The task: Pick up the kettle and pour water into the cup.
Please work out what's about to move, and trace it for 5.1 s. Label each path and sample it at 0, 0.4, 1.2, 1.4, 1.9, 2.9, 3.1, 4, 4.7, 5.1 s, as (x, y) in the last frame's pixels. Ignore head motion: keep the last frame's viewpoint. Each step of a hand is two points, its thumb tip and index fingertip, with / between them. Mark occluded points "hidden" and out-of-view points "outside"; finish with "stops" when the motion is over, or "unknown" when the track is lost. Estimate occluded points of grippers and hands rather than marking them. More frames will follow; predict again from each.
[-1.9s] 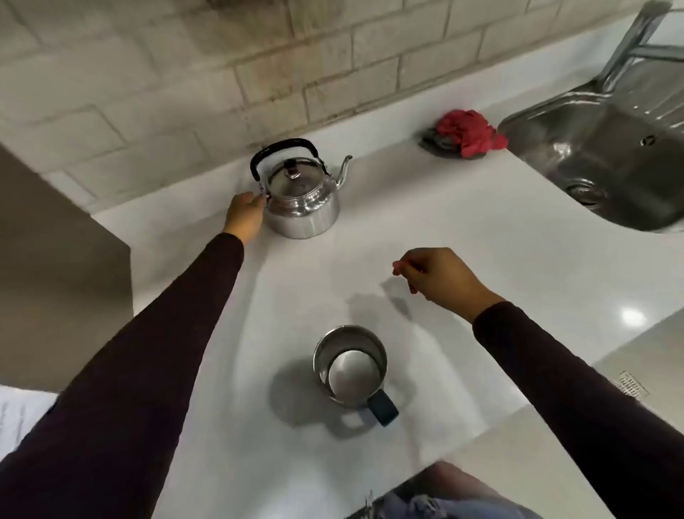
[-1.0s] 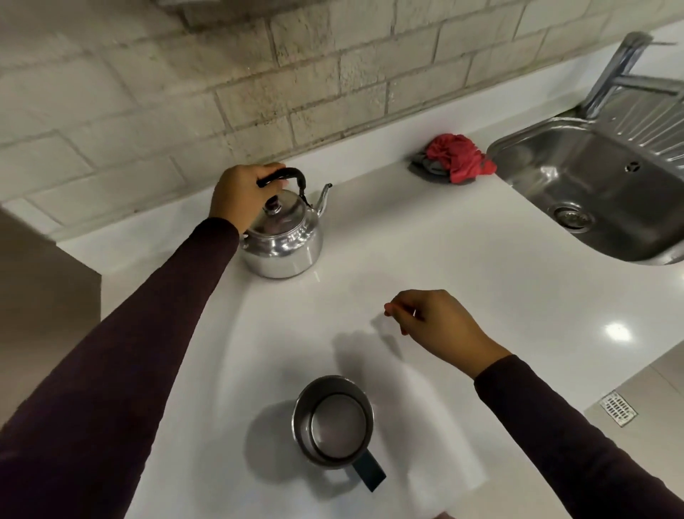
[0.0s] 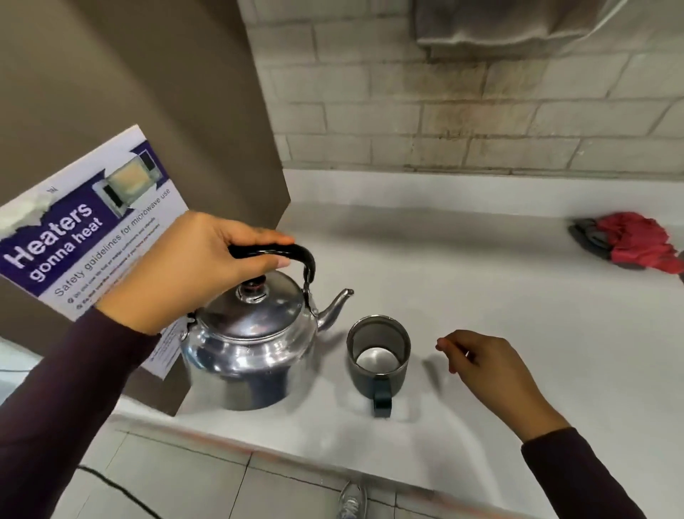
silver kettle with black handle: (251, 337) (238, 385) (210, 394) (208, 395) (207, 393) (203, 392) (196, 390) (184, 383) (221, 351) (271, 287)
left hand: (292, 267)/(299, 233) (295, 317)/(314, 294) (280, 320)/(301, 302) (279, 318)/(300, 299) (282, 319)/(303, 299) (283, 319)/(305, 298) (278, 315)/(301, 291) (260, 312)/(283, 292) (225, 296)/(229, 262) (289, 229)/(289, 207)
right hand: (441, 342)/(437, 357) (435, 351)/(435, 365) (436, 347)/(437, 361) (434, 347)/(435, 361) (433, 347)/(434, 360) (433, 347)/(437, 362) (432, 346)/(435, 361) (429, 341)/(434, 356) (430, 337)/(434, 352) (437, 330)/(438, 343)

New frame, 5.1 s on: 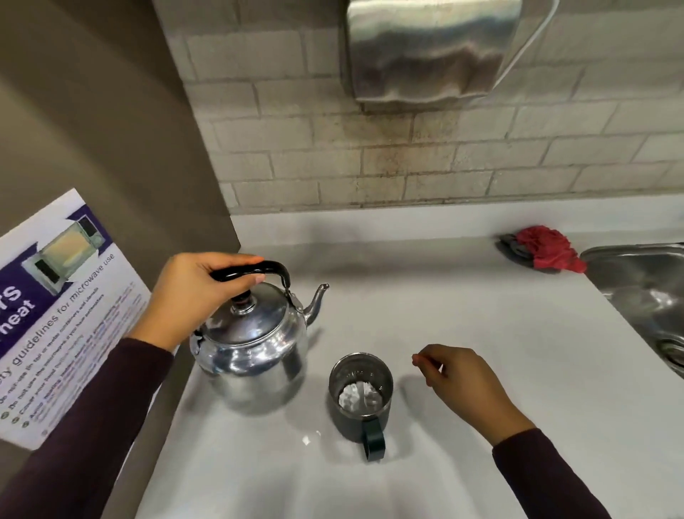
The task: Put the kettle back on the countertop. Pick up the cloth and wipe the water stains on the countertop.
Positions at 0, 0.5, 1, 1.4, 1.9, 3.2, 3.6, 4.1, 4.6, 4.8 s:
silver kettle with black handle: (251, 340) (342, 270) (397, 247) stops
red cloth: (548, 247) (548, 247) (548, 247) (548, 247) (548, 247) (548, 247) (544, 248) (557, 235) (576, 287) (511, 328)
left hand: (264, 278)/(263, 255) (359, 224)/(359, 218) (418, 209)/(413, 206) (422, 209)/(417, 205) (373, 221)/(375, 207) (520, 291)/(535, 290) (548, 317)/(567, 310) (558, 319)/(578, 310) (509, 309)/(533, 300) (455, 319)/(470, 308)
right hand: (416, 356)/(418, 369) (434, 334)/(437, 350) (466, 327)/(465, 342) (475, 337)/(474, 352) (465, 340)/(465, 355) (553, 312)/(556, 321) (557, 254)/(555, 249) (603, 205)/(591, 207) (617, 180)/(603, 177) (534, 255)/(535, 256)

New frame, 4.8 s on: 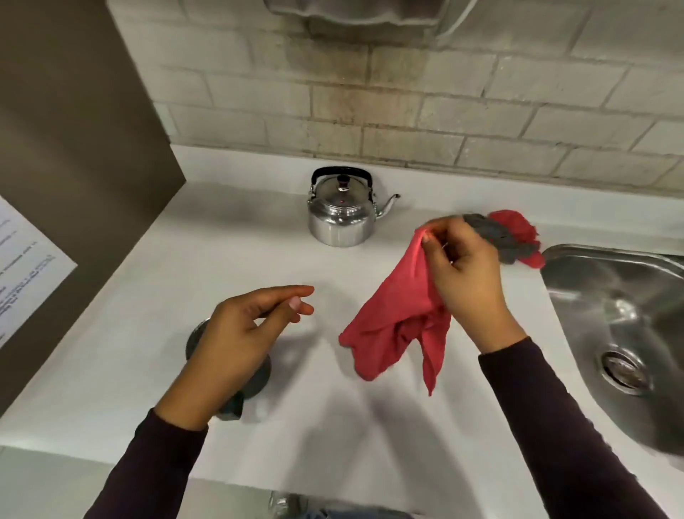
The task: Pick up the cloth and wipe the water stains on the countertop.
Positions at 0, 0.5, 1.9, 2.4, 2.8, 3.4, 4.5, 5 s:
dark green steel mug: (230, 366) (230, 366) (70, 346) (47, 349) (18, 350) (99, 349) (198, 346) (195, 347)
red cloth: (402, 316) (348, 365) (215, 367) (306, 328) (193, 330) (268, 380) (315, 367) (315, 367)
left hand: (298, 298)/(317, 288) (165, 339)/(157, 380) (72, 378)/(56, 423) (51, 385)/(39, 434) (28, 386)/outside (100, 384)/(77, 430) (200, 373)/(184, 413) (188, 396)/(182, 432)
right hand: (424, 238)/(417, 239) (306, 364)/(326, 329) (185, 374)/(167, 359) (272, 337)/(267, 313) (160, 332)/(158, 310) (234, 398)/(227, 369) (284, 378)/(282, 347) (296, 367)/(295, 333)

